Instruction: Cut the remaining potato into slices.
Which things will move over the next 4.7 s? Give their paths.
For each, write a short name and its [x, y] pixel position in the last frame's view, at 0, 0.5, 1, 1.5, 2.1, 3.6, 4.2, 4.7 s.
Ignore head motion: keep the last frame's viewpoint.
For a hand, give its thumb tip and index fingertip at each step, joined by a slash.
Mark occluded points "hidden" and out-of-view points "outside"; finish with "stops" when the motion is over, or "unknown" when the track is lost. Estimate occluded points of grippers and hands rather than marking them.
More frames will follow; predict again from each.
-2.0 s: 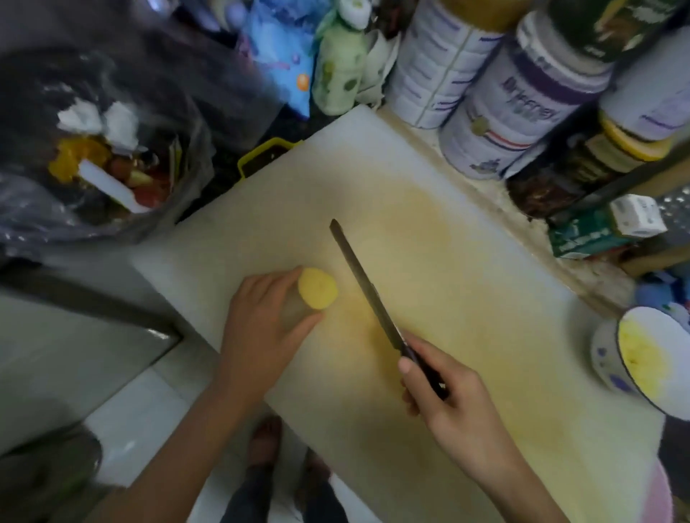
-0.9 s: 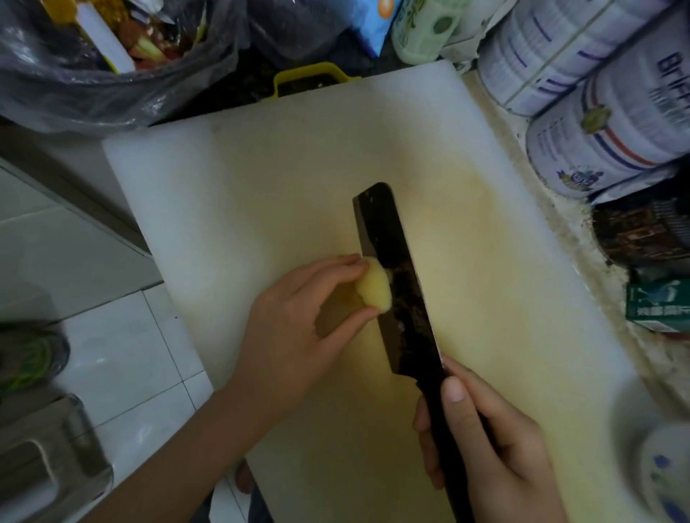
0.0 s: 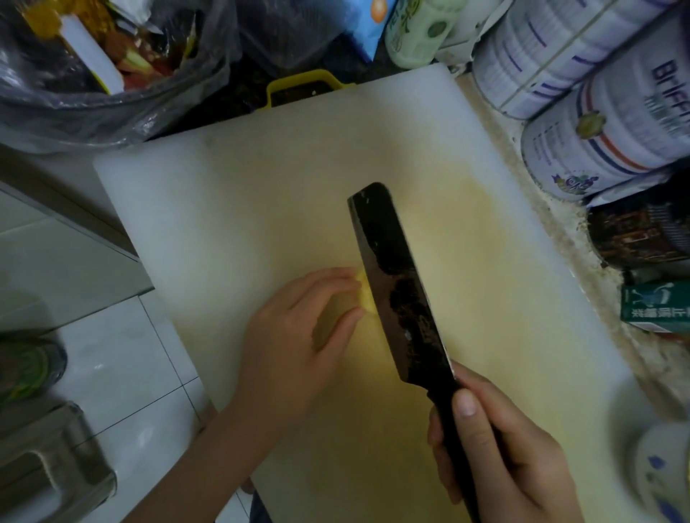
black kitchen knife: [425, 347] [481, 356] [477, 392] [461, 412] [437, 441] [454, 459] [444, 441] [418, 410]
peeled yellow potato piece: [365, 292] [379, 294] [376, 317] [369, 336] [359, 333] [383, 351] [380, 342] [381, 340]
left hand: [359, 306]/[356, 277] [384, 319]/[371, 275] [416, 332]/[371, 287] [363, 371]/[372, 317] [377, 353]/[376, 312] [389, 374]/[381, 317] [390, 363]/[377, 322] [385, 359]/[378, 327]
right hand: [466, 414]/[425, 363] [532, 390]/[480, 355] [541, 458]/[469, 388] [490, 447]/[453, 406] [460, 468]/[424, 435] outside/[437, 451] [477, 509]/[431, 425] [425, 460]/[397, 413]

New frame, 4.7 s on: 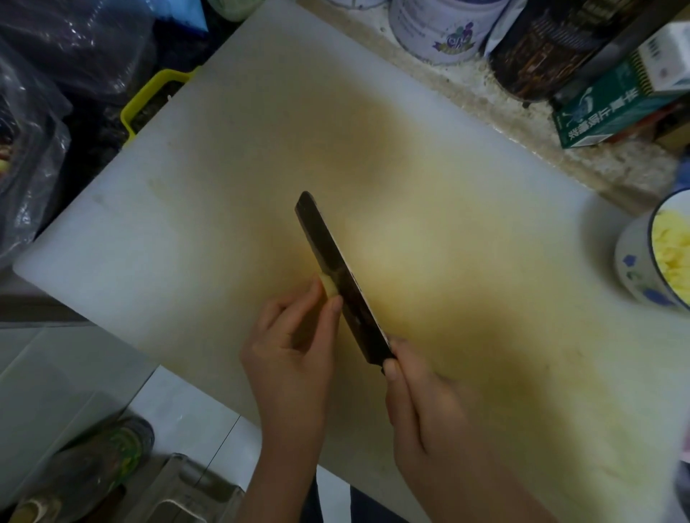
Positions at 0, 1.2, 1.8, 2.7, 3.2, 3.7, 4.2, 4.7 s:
black kitchen knife: [367, 329] [382, 344] [382, 322] [366, 318] [359, 308] [356, 308] [342, 305] [395, 308]
peeled yellow potato piece: [328, 287] [324, 288] [325, 282] [320, 272] [314, 269] [310, 268] [306, 268] [298, 282]
left hand: [337, 301]/[323, 277] [328, 300]/[314, 268] [339, 299]/[321, 271] [331, 283]/[317, 257] [326, 270]/[305, 253] [323, 273]/[300, 253] [319, 274]/[299, 251] [291, 286]/[295, 243]
right hand: [379, 364]/[357, 339] [405, 384]/[371, 348] [404, 353]/[370, 328] [382, 358]/[357, 328] [367, 339]/[348, 322] [365, 338]/[351, 328] [350, 321]/[340, 322] [415, 331]/[383, 331]

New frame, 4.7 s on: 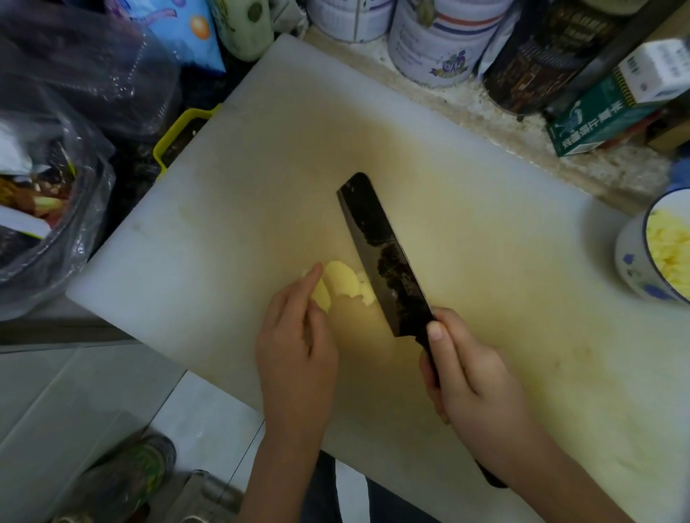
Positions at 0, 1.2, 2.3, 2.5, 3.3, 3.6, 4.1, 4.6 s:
black kitchen knife: [411, 313] [384, 354] [379, 371] [376, 370] [345, 363] [334, 361] [386, 347] [443, 379]
peeled yellow potato piece: [320, 293] [336, 302] [317, 300] [314, 297] [295, 298] [286, 298] [270, 307] [301, 290]
left hand: [314, 297]/[316, 259] [342, 303]/[329, 293] [330, 310]/[328, 295] [328, 310]/[325, 295] [304, 304]/[306, 297] [295, 309]/[299, 300] [286, 303]/[254, 276] [308, 284]/[305, 267]
right hand: [430, 332]/[400, 334] [399, 390]/[382, 362] [389, 405]/[362, 399] [397, 421]/[368, 388] [352, 393]/[347, 392] [341, 401]/[335, 387] [407, 357]/[384, 374] [460, 395]/[432, 404]

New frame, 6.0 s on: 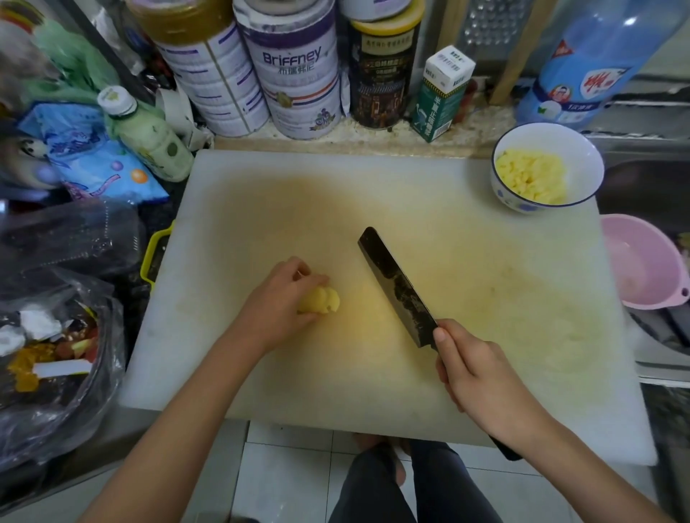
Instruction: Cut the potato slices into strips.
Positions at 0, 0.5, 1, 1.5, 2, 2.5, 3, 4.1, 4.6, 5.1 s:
black kitchen knife: [422, 327] [422, 337] [449, 338] [461, 323] [449, 310] [452, 308] [454, 310] [457, 321] [455, 315] [430, 305]
peeled yellow potato piece: [316, 300] [326, 302] [366, 296] [391, 300] [393, 302] [393, 302] [393, 302] [390, 303] [397, 301] [380, 301]
left hand: [319, 311]/[326, 275] [328, 311]/[329, 279] [378, 312]/[361, 279] [394, 312]/[374, 283] [320, 315]/[312, 288] [328, 307]/[325, 297] [327, 302]/[321, 297] [396, 322]/[377, 283] [401, 321]/[382, 284] [388, 314]/[361, 293]
right hand: [431, 329]/[419, 344] [433, 341]/[420, 355] [462, 342]/[449, 361] [472, 326]/[458, 340] [469, 312]/[451, 327] [465, 310]/[461, 327] [470, 312]/[465, 330] [473, 323]/[466, 345] [475, 318]/[455, 332] [445, 305]/[434, 321]

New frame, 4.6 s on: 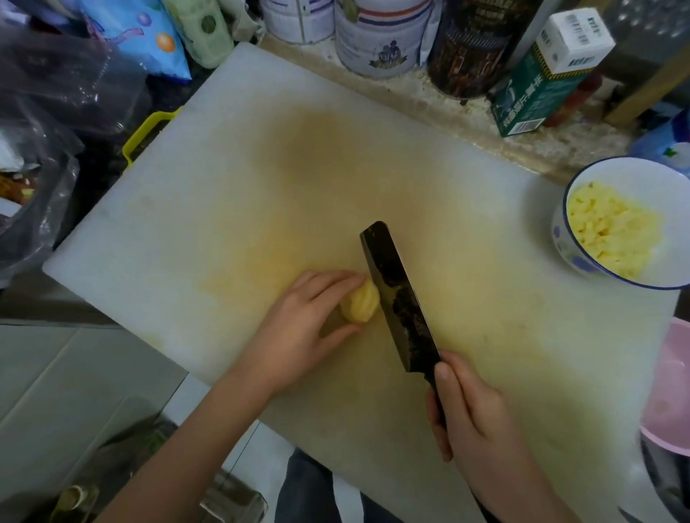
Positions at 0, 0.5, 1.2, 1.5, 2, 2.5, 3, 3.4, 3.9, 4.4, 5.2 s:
black kitchen knife: [418, 350] [396, 323] [372, 320] [362, 319] [347, 277] [363, 310] [364, 319] [365, 316] [361, 319] [346, 275] [354, 320]
peeled yellow potato piece: [361, 301] [342, 292] [325, 287] [327, 286] [327, 284] [316, 284] stops
left hand: [361, 325]/[361, 274] [351, 310]/[334, 273] [334, 295]/[329, 268] [335, 294]/[330, 269] [336, 293]/[330, 269] [326, 296]/[320, 267] [326, 301]/[326, 287] [327, 299]/[327, 284] [328, 300]/[327, 289] [326, 299]/[326, 287] [327, 300]/[325, 293]
right hand: [439, 367]/[408, 369] [412, 333]/[392, 344] [388, 346]/[371, 327] [368, 338]/[363, 324] [352, 293]/[349, 299] [376, 339]/[358, 329] [377, 347]/[363, 332] [376, 342]/[363, 330] [362, 339]/[359, 332] [359, 290]/[349, 305] [353, 344]/[361, 348]

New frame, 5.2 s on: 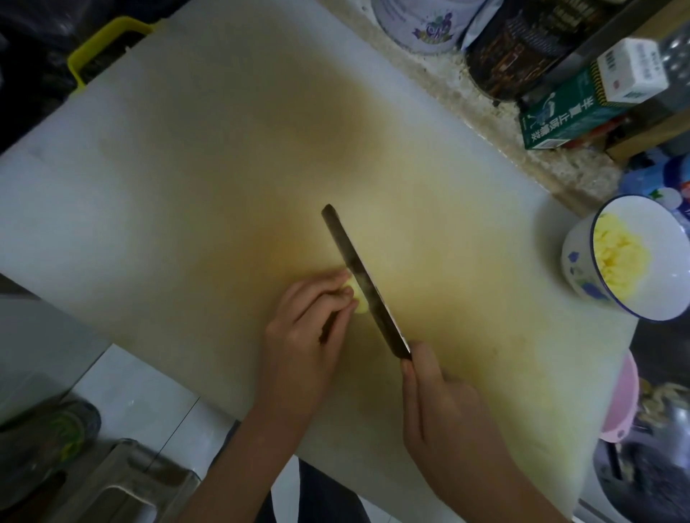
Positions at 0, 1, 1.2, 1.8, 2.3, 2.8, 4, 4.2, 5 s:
black kitchen knife: [392, 334] [394, 332] [382, 334] [416, 315] [394, 332] [380, 307] [415, 361] [407, 363] [438, 347]
peeled yellow potato piece: [357, 294] [351, 292] [353, 290] [360, 286] [358, 287] [352, 277] [354, 273] [350, 276] [367, 273]
left hand: [349, 302]/[347, 296] [344, 303]/[342, 298] [339, 304]/[338, 300] [340, 297]/[340, 290] [353, 299]/[345, 284] [348, 300]/[345, 284] [349, 299]/[351, 251] [350, 296]/[350, 253] [357, 294]/[386, 241]
right hand: [397, 363]/[397, 364] [405, 363]/[394, 357] [388, 363]/[388, 361] [440, 350]/[416, 352] [407, 355]/[396, 355] [388, 319]/[380, 340] [432, 404]/[410, 405] [422, 399]/[403, 395] [455, 383]/[435, 393]

